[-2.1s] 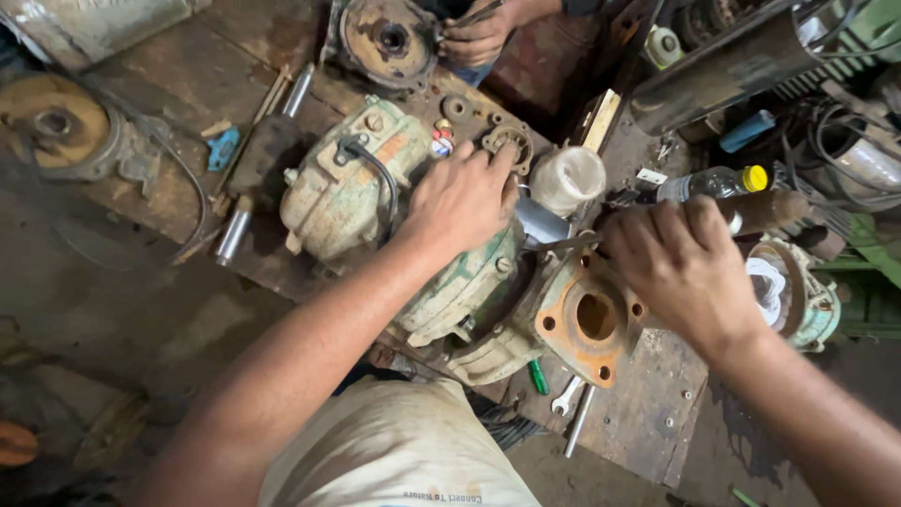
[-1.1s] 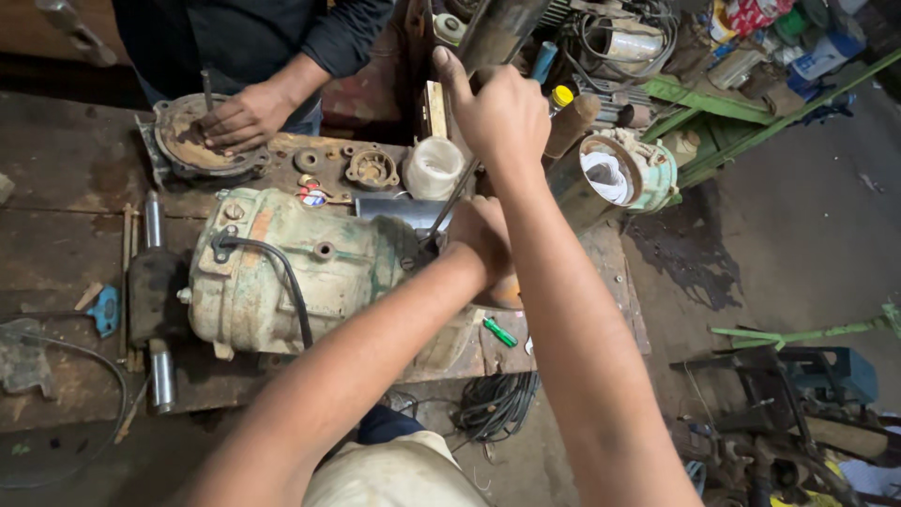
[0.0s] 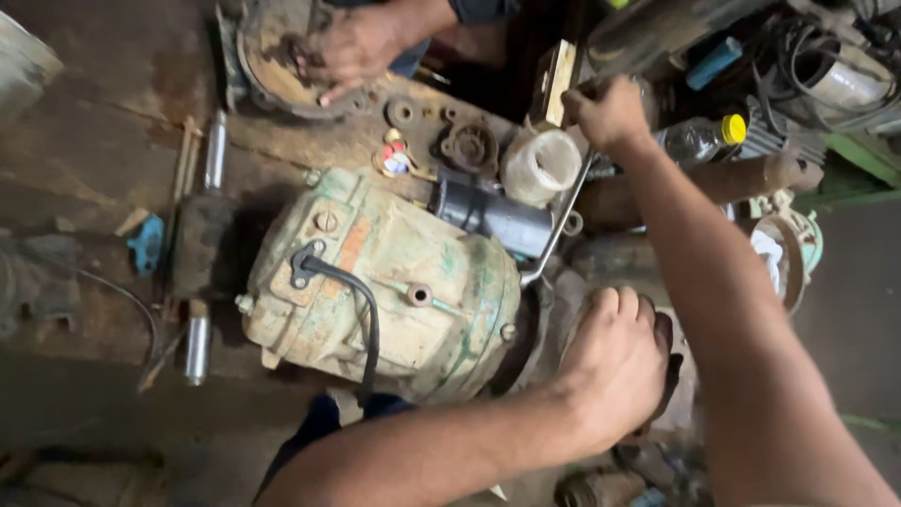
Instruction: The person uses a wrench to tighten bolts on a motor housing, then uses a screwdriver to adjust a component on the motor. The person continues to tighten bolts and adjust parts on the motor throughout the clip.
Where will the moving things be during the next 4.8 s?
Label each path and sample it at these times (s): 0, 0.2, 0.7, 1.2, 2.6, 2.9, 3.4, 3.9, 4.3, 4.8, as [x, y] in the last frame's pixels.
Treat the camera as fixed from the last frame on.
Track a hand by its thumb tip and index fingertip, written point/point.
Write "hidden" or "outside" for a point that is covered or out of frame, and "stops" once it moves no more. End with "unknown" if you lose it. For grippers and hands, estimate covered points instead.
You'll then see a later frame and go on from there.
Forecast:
long silver offset ring wrench: [569, 206] [569, 197] [577, 200] [610, 211] [616, 216] [610, 212] [618, 198] [616, 190] [593, 183] [596, 190]
left hand: [639, 365]/[624, 339] [660, 356]/[630, 333] [667, 345]/[630, 323] [671, 353]/[634, 321] [637, 312]/[627, 287] [620, 339]/[616, 291] [656, 329]/[624, 307] [633, 355]/[621, 335] [636, 342]/[613, 322] [645, 422]/[659, 397]
right hand: [579, 93]/[595, 101] [592, 82]/[588, 90] [618, 106]/[595, 137] [679, 133]/[641, 160] [726, 59]/[723, 95] [713, 69]/[741, 84] [710, 71]/[722, 78] [671, 68]/[681, 64] [629, 51]/[636, 48] [702, 86]/[662, 114]

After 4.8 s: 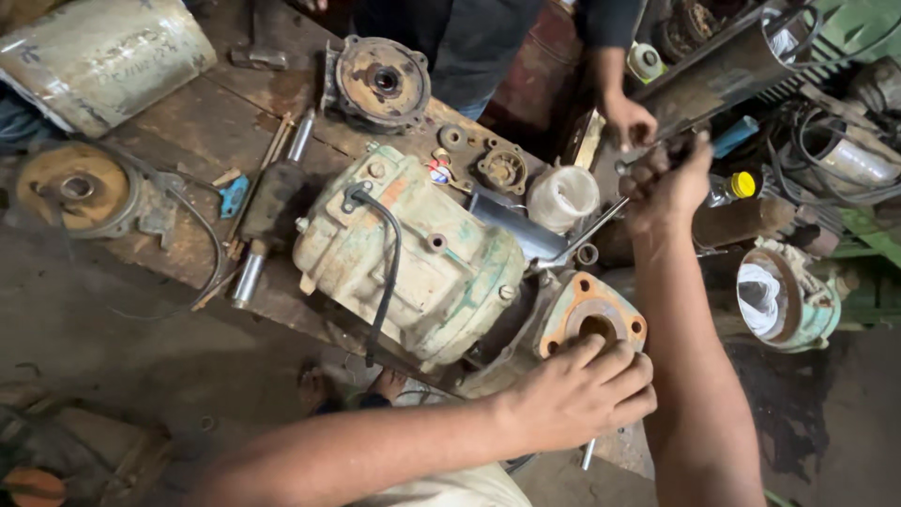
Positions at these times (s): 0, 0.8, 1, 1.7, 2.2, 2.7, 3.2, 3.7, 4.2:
long silver offset ring wrench: [608, 215] [608, 261] [619, 247] [611, 241] [617, 231] [616, 227] [625, 223] [629, 207] hidden
left hand: [623, 404]/[639, 381] [608, 418]/[623, 395] [625, 413]/[642, 382] [624, 291]/[620, 285] [653, 299]/[633, 277] [669, 309]/[629, 281] [667, 316]/[631, 286] [659, 314]/[622, 299] [567, 274]/[562, 245]
right hand: [705, 133]/[669, 153] [706, 215]/[687, 255] [706, 175]/[702, 209] [707, 114]/[709, 144] [676, 123]/[692, 141] [690, 124]/[700, 131] [697, 126]/[702, 123] [692, 98]/[700, 88] [603, 153]/[594, 150]

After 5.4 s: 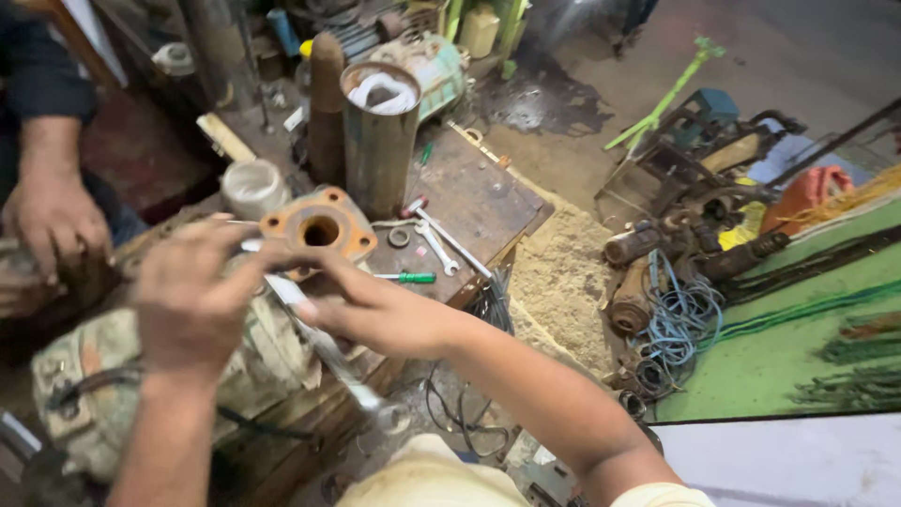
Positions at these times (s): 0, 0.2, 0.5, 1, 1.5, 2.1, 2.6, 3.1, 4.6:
long silver offset ring wrench: [321, 338] [367, 319] [430, 373] [381, 388] [369, 385] [361, 401] [362, 398] hidden [365, 407]
left hand: [251, 252]/[269, 240] [292, 296]/[302, 253] [269, 276]/[230, 252] [252, 273]/[225, 260] [254, 277]/[233, 265] [255, 278]/[235, 267] [265, 274]/[246, 261] [312, 268]/[274, 239] [241, 287]/[215, 275]
right hand: [300, 303]/[276, 259] [395, 341]/[382, 303] [425, 351]/[426, 371] [367, 363]/[367, 380] [355, 353]/[349, 365] [348, 355]/[344, 363] [364, 418]/[376, 389] [390, 414]/[404, 368] [394, 254]/[374, 271]

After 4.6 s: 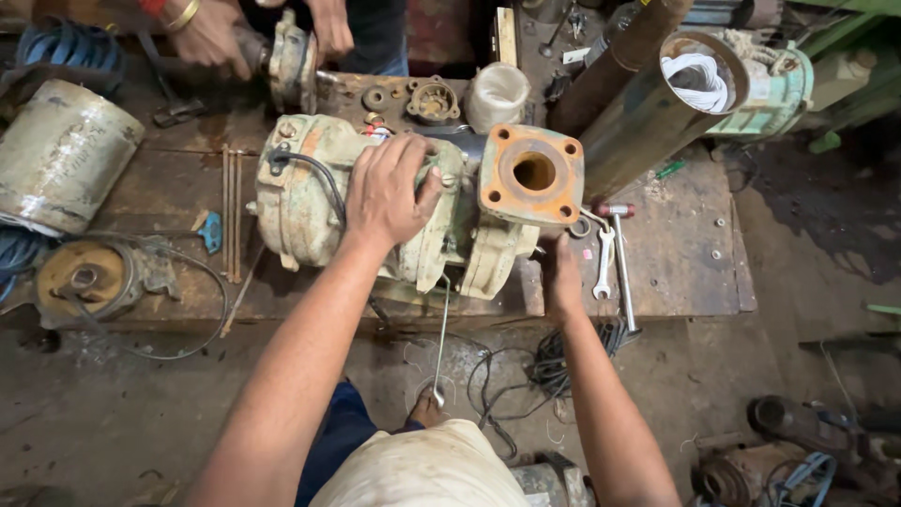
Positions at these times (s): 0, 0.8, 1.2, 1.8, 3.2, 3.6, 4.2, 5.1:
left hand: [434, 168]/[424, 145] [438, 171]/[429, 152] [440, 172]/[432, 151] [441, 170]/[432, 149] [440, 169]/[435, 157] [441, 170]/[436, 149] [475, 175]/[471, 147] [523, 234]/[539, 185]
right hand: [564, 237]/[535, 237] [529, 239]/[529, 241] [529, 236]/[526, 245] [535, 241]/[532, 238] [454, 346]/[467, 322] [447, 324]/[464, 295] [451, 333]/[444, 345] [465, 329]/[450, 358]

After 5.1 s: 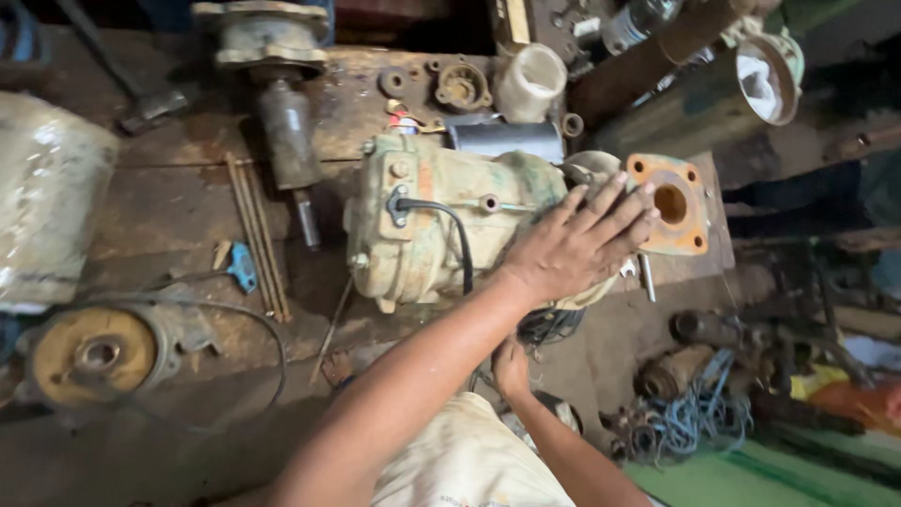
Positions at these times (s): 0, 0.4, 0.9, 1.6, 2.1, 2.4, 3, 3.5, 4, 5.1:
long silver offset ring wrench: hidden hidden hidden [592, 368] [594, 349] [593, 356] [597, 358] [618, 369] [593, 380] [618, 343]
left hand: [624, 251]/[650, 208] [617, 251]/[652, 216] [603, 239]/[615, 197] [540, 270]/[532, 255] [531, 262]/[524, 253] [536, 261]/[528, 251] [531, 269]/[524, 266] [545, 280]/[542, 251] [550, 271]/[543, 254] [552, 268]/[542, 255]
right hand: [510, 321]/[492, 348] [509, 330]/[494, 342] [521, 313]/[499, 342] [559, 358]/[547, 379] [558, 334]/[554, 358] [557, 345]/[557, 369] [554, 350]/[549, 374] [565, 358]/[554, 384] [556, 370]/[546, 395] [554, 353]/[546, 329]

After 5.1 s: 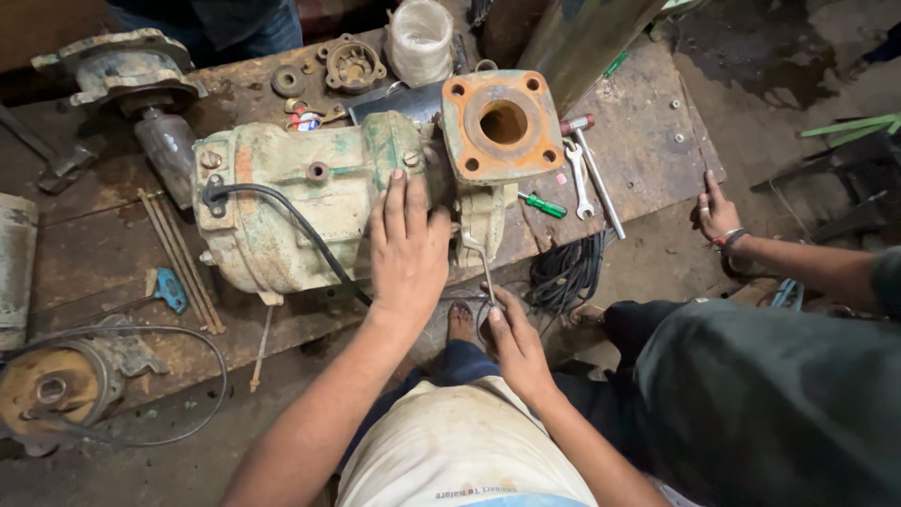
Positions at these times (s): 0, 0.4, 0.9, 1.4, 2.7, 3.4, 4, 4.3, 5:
long silver offset ring wrench: [490, 289] [505, 284] [617, 109] [437, 95] [592, 160] [471, 272] [483, 306] [499, 249] [467, 293]
left hand: [450, 225]/[437, 214] [455, 231]/[439, 216] [454, 239]/[440, 222] [449, 249]/[433, 230] [433, 245]/[387, 206] [430, 233]/[440, 206] [441, 230]/[445, 208] [448, 231]/[441, 204] [427, 238]/[425, 212]
right hand: [493, 316]/[488, 292] [507, 310]/[502, 284] [614, 132]/[600, 107] [478, 113]/[458, 81] [594, 168]/[582, 138] [473, 298]/[469, 251] [501, 335]/[478, 290] [485, 246]/[478, 221] [467, 325]/[464, 295]

